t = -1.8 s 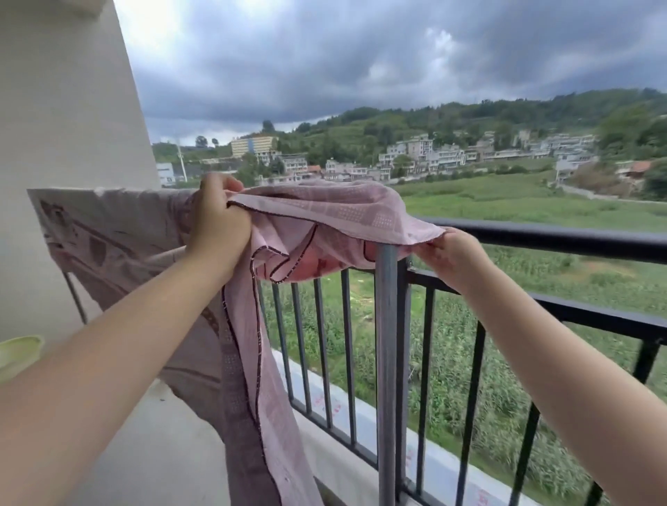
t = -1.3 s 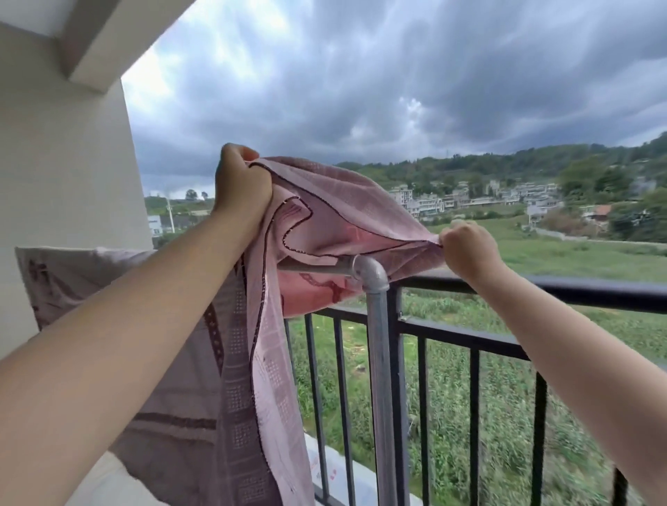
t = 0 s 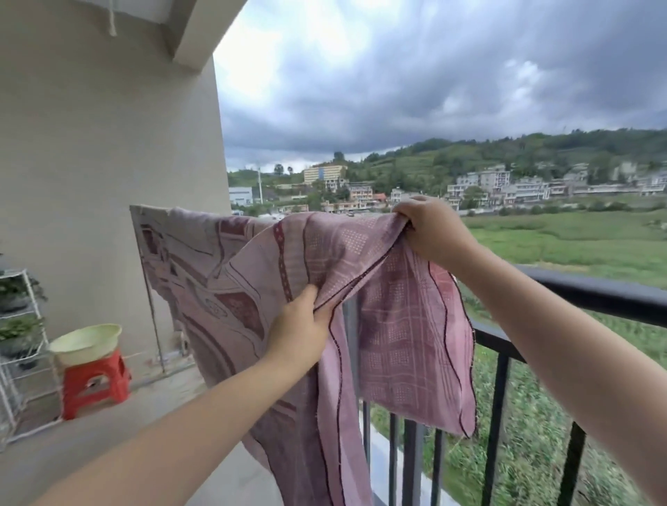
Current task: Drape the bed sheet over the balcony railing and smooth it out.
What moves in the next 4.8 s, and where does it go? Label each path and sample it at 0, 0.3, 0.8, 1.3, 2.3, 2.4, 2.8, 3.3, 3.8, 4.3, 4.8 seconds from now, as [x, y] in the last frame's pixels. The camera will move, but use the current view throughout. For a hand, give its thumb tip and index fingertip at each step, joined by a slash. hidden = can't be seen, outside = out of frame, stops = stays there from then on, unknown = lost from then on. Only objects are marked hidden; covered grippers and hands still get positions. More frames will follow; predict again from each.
pink patterned bed sheet: [287, 318] [294, 307] [276, 296] [291, 292] [270, 334] [266, 324] [205, 299] [183, 282] [192, 266] [227, 244] [185, 244]
left hand: [326, 296]/[320, 312] [306, 250]/[305, 247] [225, 202]/[230, 189] [338, 208]/[333, 209] [286, 253]/[293, 237] [263, 239]/[277, 223] [190, 239]/[211, 223] [175, 229]/[180, 214] [199, 231]/[199, 219] [222, 172]/[231, 170] [192, 204]/[201, 207]
right hand: [412, 223]/[394, 212] [392, 213]/[370, 204] [366, 186]/[354, 184] [441, 244]/[429, 240] [416, 270]/[377, 267] [389, 216]/[364, 216] [251, 225]/[268, 230] [200, 211]/[217, 208] [208, 217]/[214, 217] [238, 167]/[246, 173] [191, 208]/[200, 207]

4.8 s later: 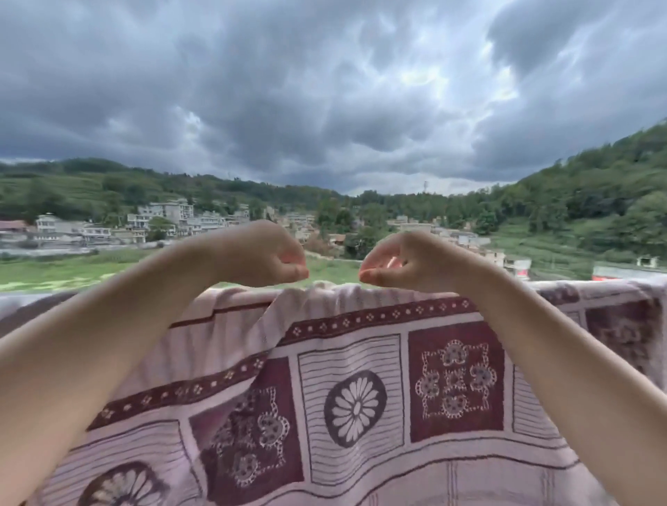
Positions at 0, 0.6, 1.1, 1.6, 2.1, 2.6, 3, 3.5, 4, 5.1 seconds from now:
pink patterned bed sheet: [344, 391] outside [8, 383] outside outside outside outside hidden outside hidden
left hand: [312, 268]/[310, 275] outside outside outside outside outside outside unknown
right hand: [358, 280]/[352, 275] [54, 305]/[74, 303] [114, 247]/[110, 255] outside outside outside outside outside outside unknown

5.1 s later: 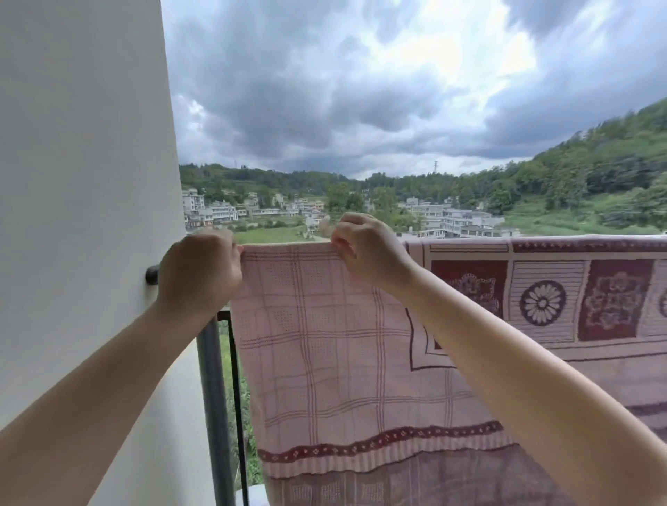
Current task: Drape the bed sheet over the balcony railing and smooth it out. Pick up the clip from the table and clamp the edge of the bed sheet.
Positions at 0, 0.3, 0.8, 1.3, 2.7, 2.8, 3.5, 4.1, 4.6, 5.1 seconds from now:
pink patterned bed sheet: [438, 370] [434, 391] outside stops
left hand: [229, 242]/[221, 247] [242, 287]/[228, 272] [566, 424]/[564, 414] outside outside outside outside outside outside outside
right hand: [335, 236]/[336, 241] [337, 272]/[331, 259] [634, 423]/[611, 396] outside outside outside outside outside outside outside

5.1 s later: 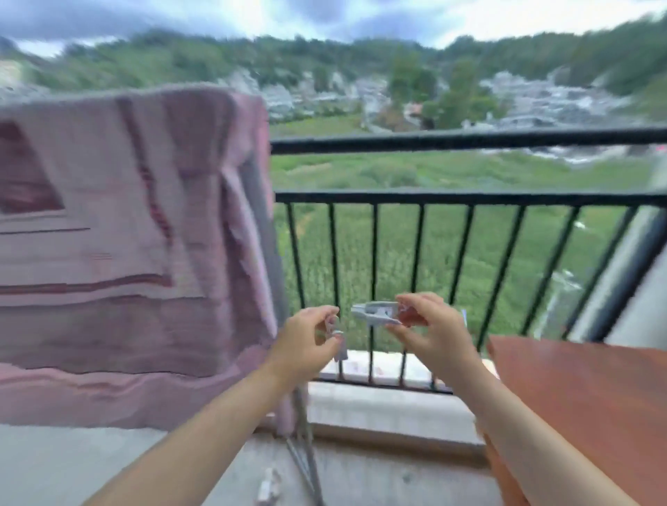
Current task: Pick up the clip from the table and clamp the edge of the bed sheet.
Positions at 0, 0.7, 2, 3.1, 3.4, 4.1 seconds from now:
light gray clip: [337, 339] [6, 84] [49, 59] [52, 63] stops
light gray clip: [377, 312] [69, 60] [130, 78] [130, 80] [143, 84] [134, 82]
left hand: [343, 333]/[340, 305] outside [37, 51]/[66, 44] [41, 56]/[60, 45] [49, 59]/[63, 46] [57, 64]/[48, 45]
right hand: [391, 329]/[393, 303] [61, 54]/[64, 34] [113, 59]/[115, 56] [119, 57]/[111, 63] [122, 56]/[133, 73] [120, 57]/[116, 72]

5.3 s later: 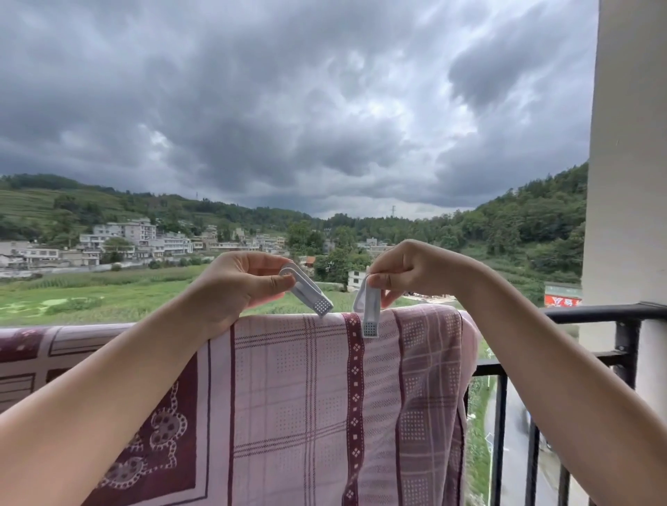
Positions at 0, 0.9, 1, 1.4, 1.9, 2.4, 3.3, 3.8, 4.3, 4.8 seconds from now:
light gray clip: [306, 290] [301, 285] [302, 285] [301, 284] [301, 286] [302, 287] [357, 289] stops
light gray clip: [369, 307] [368, 295] [365, 284] [364, 284] [365, 287] [392, 292] [417, 283] [417, 285] [423, 302] [423, 302]
left hand: [294, 286]/[299, 267] [289, 277]/[292, 262] [290, 277]/[292, 262] [289, 276]/[291, 262] [291, 279]/[292, 263] [292, 281]/[293, 262] [346, 280]/[349, 264] stops
right hand: [367, 284]/[357, 291] [368, 278]/[363, 304] [371, 279]/[366, 298] [365, 279]/[359, 276] [361, 269]/[355, 271] [382, 267]/[385, 275] [406, 265]/[405, 268] [410, 267]/[411, 270] [411, 281]/[419, 281] [410, 276]/[418, 280]

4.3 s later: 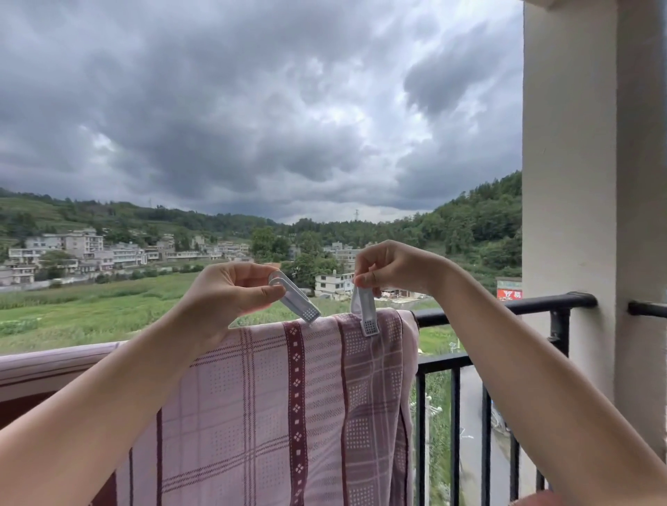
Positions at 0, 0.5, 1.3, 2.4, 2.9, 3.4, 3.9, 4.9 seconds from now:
pink patterned bed sheet: [235, 417] [235, 417] [235, 417] [235, 417] [235, 417] outside outside outside
light gray clip: [295, 297] [296, 299] [295, 297] [235, 288] outside outside outside outside
light gray clip: [365, 307] [365, 307] [364, 293] [366, 294] hidden hidden hidden hidden
left hand: [283, 293]/[286, 273] [285, 293]/[287, 275] [284, 294]/[285, 272] [217, 281]/[222, 267] outside outside outside outside
right hand: [354, 286]/[360, 286] [353, 282]/[360, 285] [365, 295]/[355, 282] [328, 279]/[319, 252] outside outside outside outside

